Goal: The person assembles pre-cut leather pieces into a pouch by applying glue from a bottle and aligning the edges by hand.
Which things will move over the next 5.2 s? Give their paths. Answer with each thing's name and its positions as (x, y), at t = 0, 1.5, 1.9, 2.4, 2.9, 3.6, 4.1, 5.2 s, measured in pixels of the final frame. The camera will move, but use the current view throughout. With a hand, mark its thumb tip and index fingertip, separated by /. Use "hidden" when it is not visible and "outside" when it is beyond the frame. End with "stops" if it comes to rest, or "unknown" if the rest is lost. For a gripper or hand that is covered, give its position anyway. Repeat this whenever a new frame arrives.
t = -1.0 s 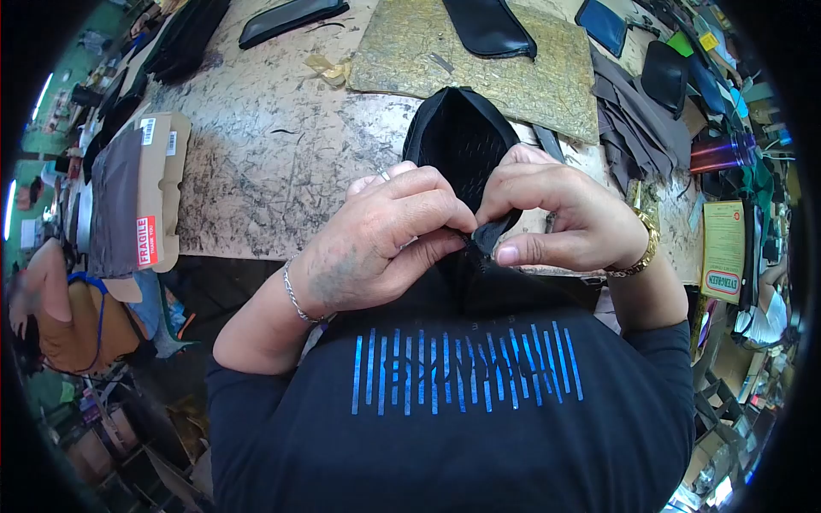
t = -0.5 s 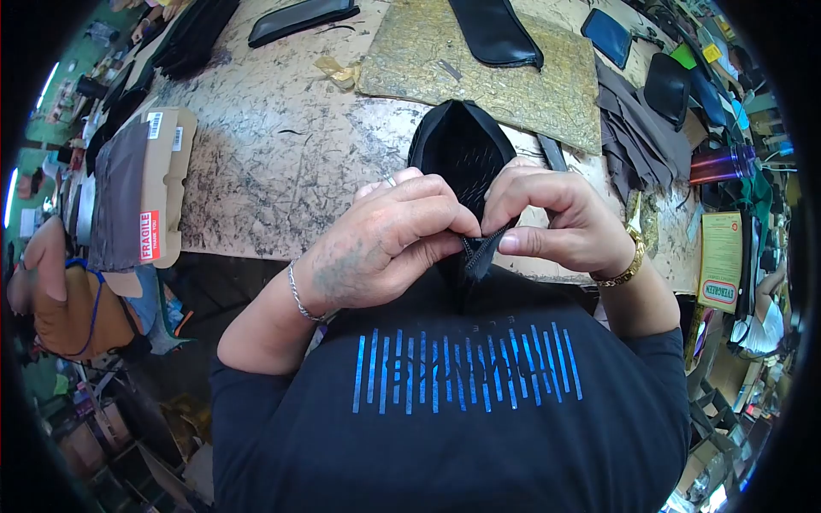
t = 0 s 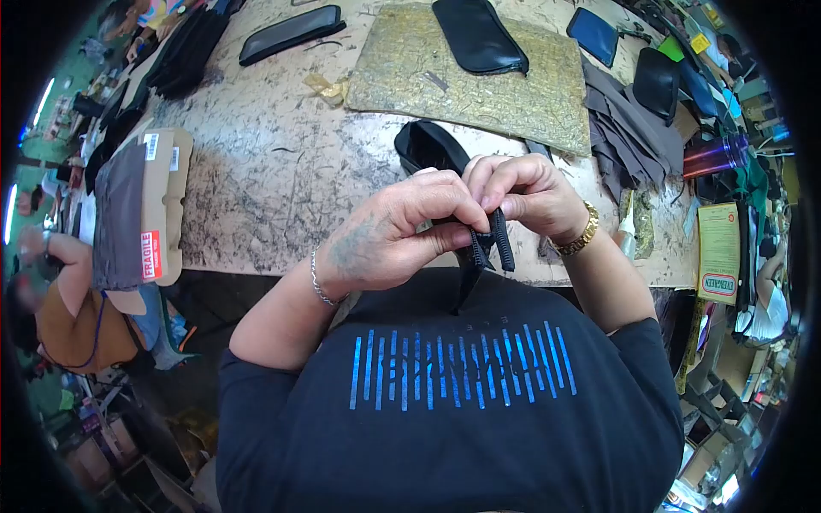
black and brown leather zip pouch: (449, 203) (392, 213) (390, 217) (399, 223) (406, 227) (414, 220) (421, 214) (418, 202)
left hand: (460, 236)/(477, 232) (355, 193)/(346, 172) (333, 178)/(329, 180) (347, 199)/(340, 196) (359, 200)/(355, 195) (422, 173)/(407, 176) (386, 185)/(374, 191) (342, 196)/(339, 188)
right hand: (498, 215)/(487, 211) (444, 177)/(435, 164) (442, 177)/(437, 162) (444, 181)/(447, 170) (383, 205)/(390, 194) (425, 176)/(427, 170) (411, 185)/(416, 175) (471, 152)/(468, 144)

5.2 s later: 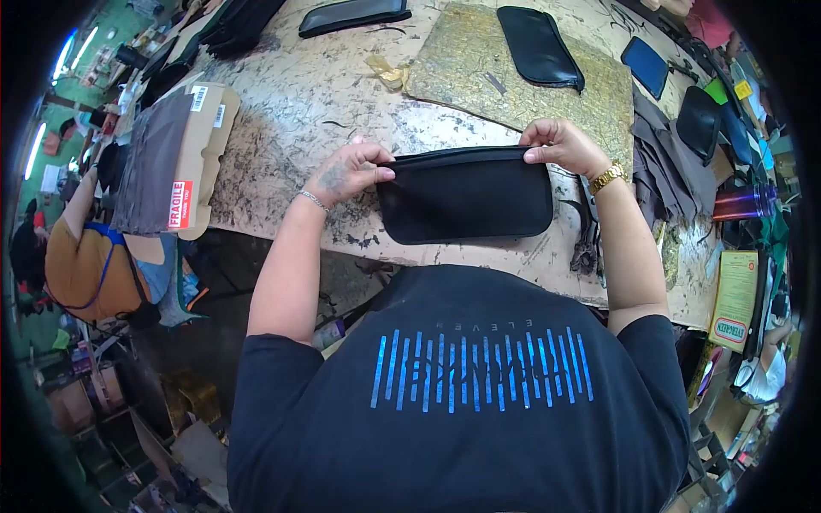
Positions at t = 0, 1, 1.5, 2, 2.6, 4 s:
black and brown leather zip pouch: (466, 196) (454, 202) (460, 200) (456, 205) (456, 214) (459, 203)
left hand: (391, 177)/(389, 168) (458, 178)/(453, 158) (409, 161)/(400, 167) (410, 171)/(404, 167) (420, 177)/(416, 172) (465, 156)/(462, 168)
right hand: (523, 157)/(521, 149) (523, 183)/(504, 161) (516, 164)/(505, 147) (515, 173)/(507, 158) (434, 178)/(440, 173) (518, 169)/(506, 150)

